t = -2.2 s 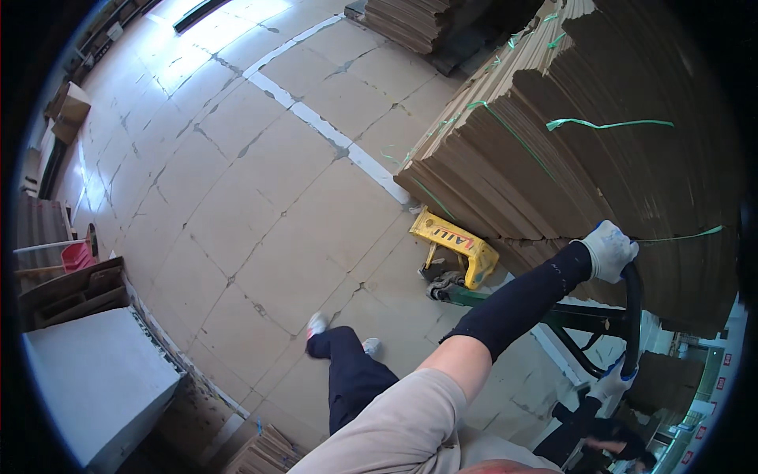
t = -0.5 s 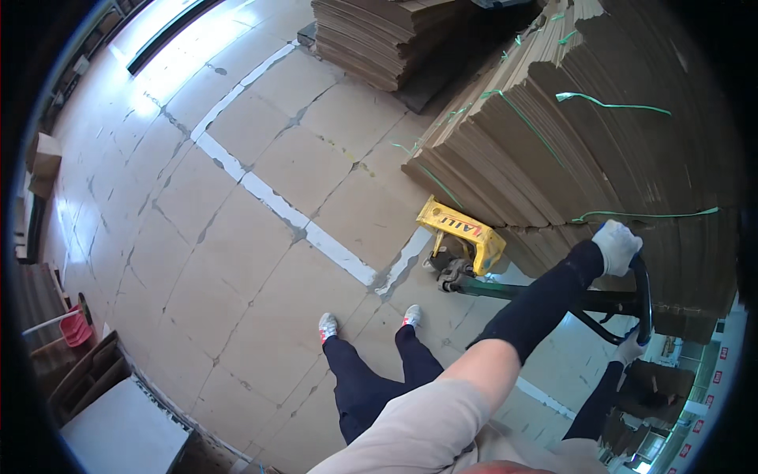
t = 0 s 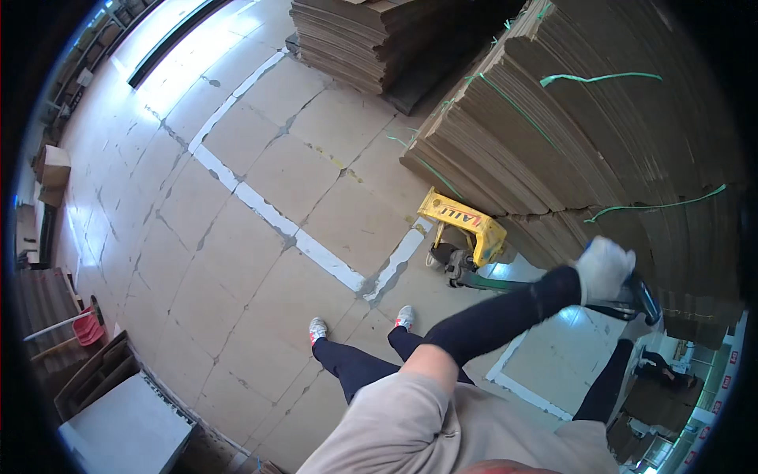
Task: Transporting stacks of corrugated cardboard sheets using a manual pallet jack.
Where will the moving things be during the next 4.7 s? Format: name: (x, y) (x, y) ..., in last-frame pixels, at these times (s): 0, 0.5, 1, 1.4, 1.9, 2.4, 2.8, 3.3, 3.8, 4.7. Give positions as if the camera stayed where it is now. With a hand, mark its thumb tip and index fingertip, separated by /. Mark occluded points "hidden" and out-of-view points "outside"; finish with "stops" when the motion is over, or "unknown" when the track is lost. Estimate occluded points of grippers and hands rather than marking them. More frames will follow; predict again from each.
yellow manual pallet jack: (465, 230) (502, 239) (534, 278) (579, 364) (564, 383) (579, 349) (608, 327) (604, 323) (554, 275) (446, 182)
tall cardboard sheet stack with green straps: (574, 130) (588, 160) (599, 234) (624, 328) (601, 357) (623, 316) (640, 289) (629, 291) (595, 228) (553, 118)
left hand: (620, 281)/(618, 268) (614, 325)/(616, 315) (566, 387)/(575, 381) (527, 382)/(528, 368) (486, 447)/(480, 446) (581, 317)/(575, 312) (585, 385)/(577, 386) (571, 367)/(566, 367) (505, 218)/(504, 191) (595, 249)/(591, 238)
right hand: (648, 305)/(653, 301) (652, 306)/(655, 300) (635, 365)/(627, 357) (582, 390)/(594, 375) (541, 439)/(550, 438) (627, 297)/(632, 293) (640, 260)/(640, 254) (632, 239)/(632, 238) (604, 288)/(612, 279) (630, 321)/(628, 319)

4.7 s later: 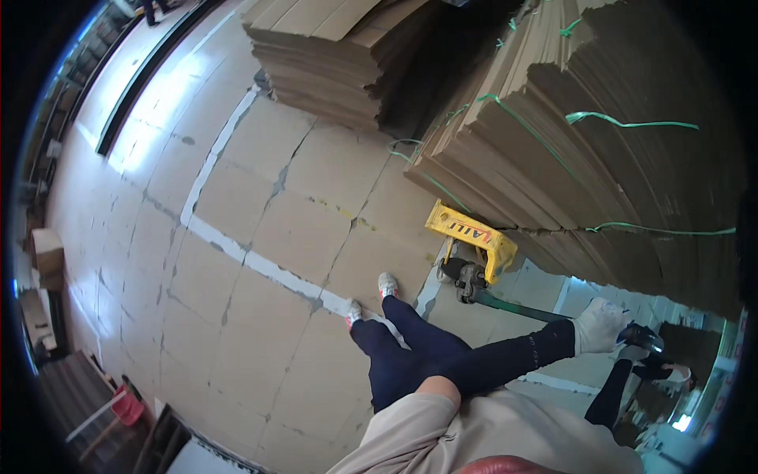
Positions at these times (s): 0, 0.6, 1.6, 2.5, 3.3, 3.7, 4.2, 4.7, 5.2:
yellow manual pallet jack: (474, 243) (543, 290) (588, 333) (582, 335) (587, 318) (576, 321) (584, 342) (578, 344) (582, 331)
tall cardboard sheet stack with green straps: (574, 160) (579, 136) (679, 229) (689, 237) (678, 219) (673, 236) (686, 291) stops
left hand: (622, 336)/(619, 326) (617, 273)/(618, 263) (610, 181)/(606, 177) (605, 163)/(604, 171) (600, 162)/(594, 162) (604, 137)/(595, 129) (593, 303)/(591, 292) (597, 295)/(599, 288) (602, 214)/(606, 206)
right hand: (647, 338)/(646, 333) (627, 347)/(627, 342) (609, 354)/(613, 355) (600, 344)/(603, 343) (594, 350)/(601, 349) (610, 353)/(613, 352) (586, 366)/(593, 353) (587, 339)/(595, 332) (601, 341)/(599, 338)

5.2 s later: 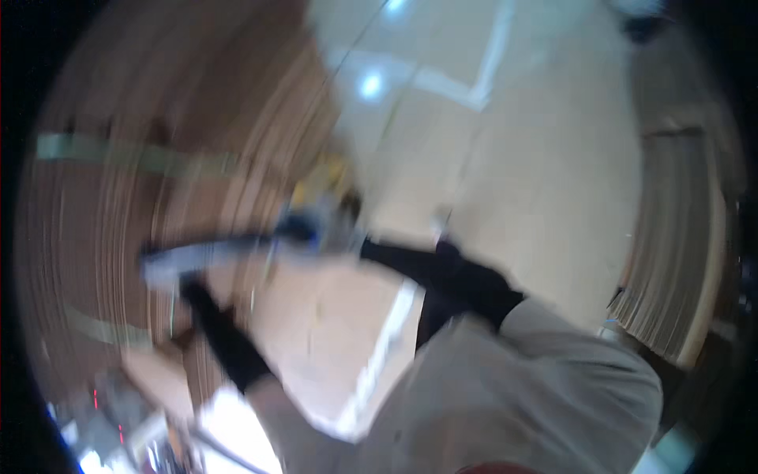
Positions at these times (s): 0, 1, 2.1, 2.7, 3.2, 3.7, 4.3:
yellow manual pallet jack: (320, 192) (275, 274) (308, 222) (297, 270) (351, 271) (409, 308) (402, 339)
left hand: (189, 231)/(182, 227) (152, 246)/(152, 243) (160, 265)/(158, 260) (331, 366)/(330, 366) (421, 384)/(413, 392) (500, 360)/(495, 371) (568, 367)/(562, 365)
right hand: (276, 253)/(281, 241) (290, 239)/(286, 219) (306, 218)/(311, 206) (468, 167)/(454, 190) (497, 238)/(485, 230) (535, 221)/(526, 211) (587, 184)/(579, 175)

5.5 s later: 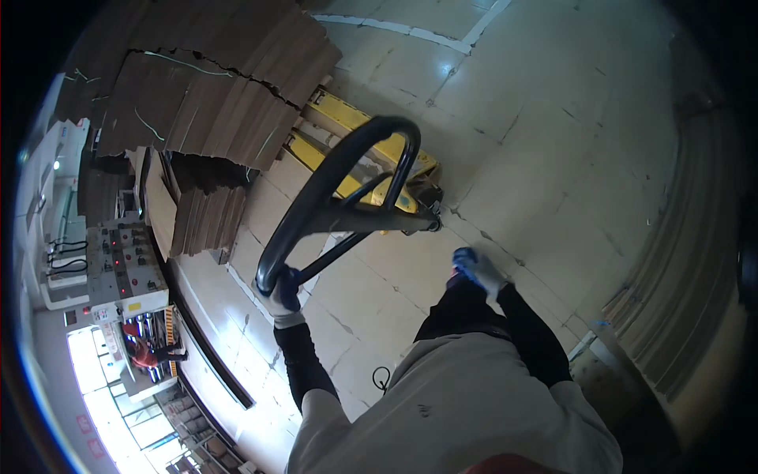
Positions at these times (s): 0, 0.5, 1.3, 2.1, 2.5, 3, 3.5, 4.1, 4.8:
yellow manual pallet jack: (397, 184) (461, 160) (594, 94) (570, 18) outside outside hidden hidden hidden
left hand: (282, 267)/(284, 266) (377, 345)/(382, 350) (628, 163)/(631, 182) (594, 37)/(595, 39) outside outside outside unknown
right hand: (458, 260)/(455, 256) (512, 203)/(476, 152) (671, 94)/(665, 94) (649, 20)/(646, 21) outside unknown

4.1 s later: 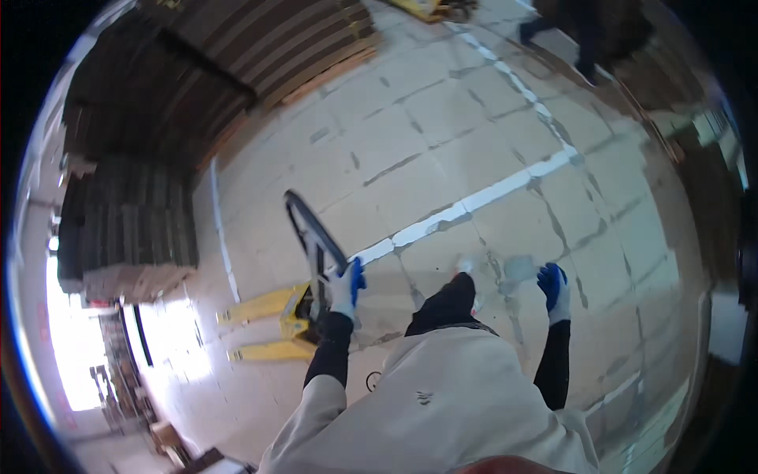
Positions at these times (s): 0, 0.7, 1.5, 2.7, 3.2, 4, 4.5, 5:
yellow manual pallet jack: (302, 320) (354, 237) (487, 175) (543, 127) (506, 49) (465, 9) (430, 1) outside
left hand: (356, 259)/(358, 262) (397, 195)/(397, 189) (388, 85)/(395, 94) (432, 43)/(451, 56) (481, 43)/(477, 70) outside outside outside
right hand: (557, 267)/(550, 264) (560, 211)/(554, 211) (614, 232)/(608, 233) (635, 231)/(628, 231) (596, 119)/(591, 122) (499, 13)/(500, 18) outside outside

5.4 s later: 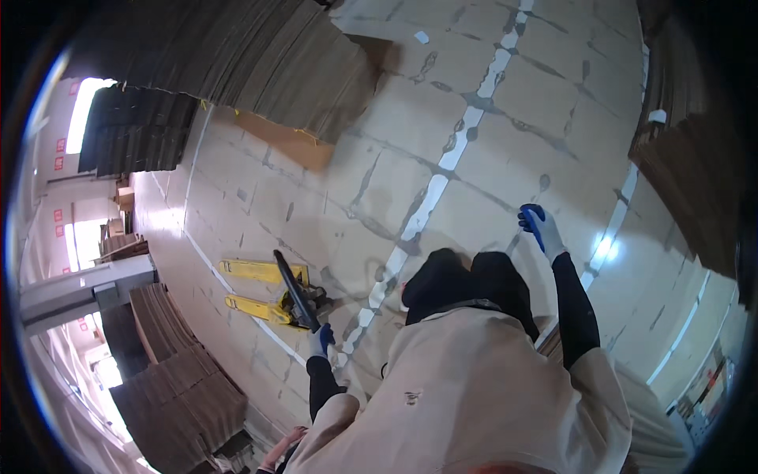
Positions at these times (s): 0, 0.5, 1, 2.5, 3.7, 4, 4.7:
yellow manual pallet jack: (288, 296) (325, 270) (446, 190) (732, 294) hidden hidden hidden
left hand: (325, 320)/(326, 325) (414, 229)/(416, 237) (532, 174)/(517, 191) (727, 304)/(725, 312) unknown
right hand: (530, 209)/(524, 209) (541, 108)/(534, 106) (528, 56)/(489, 13) unknown

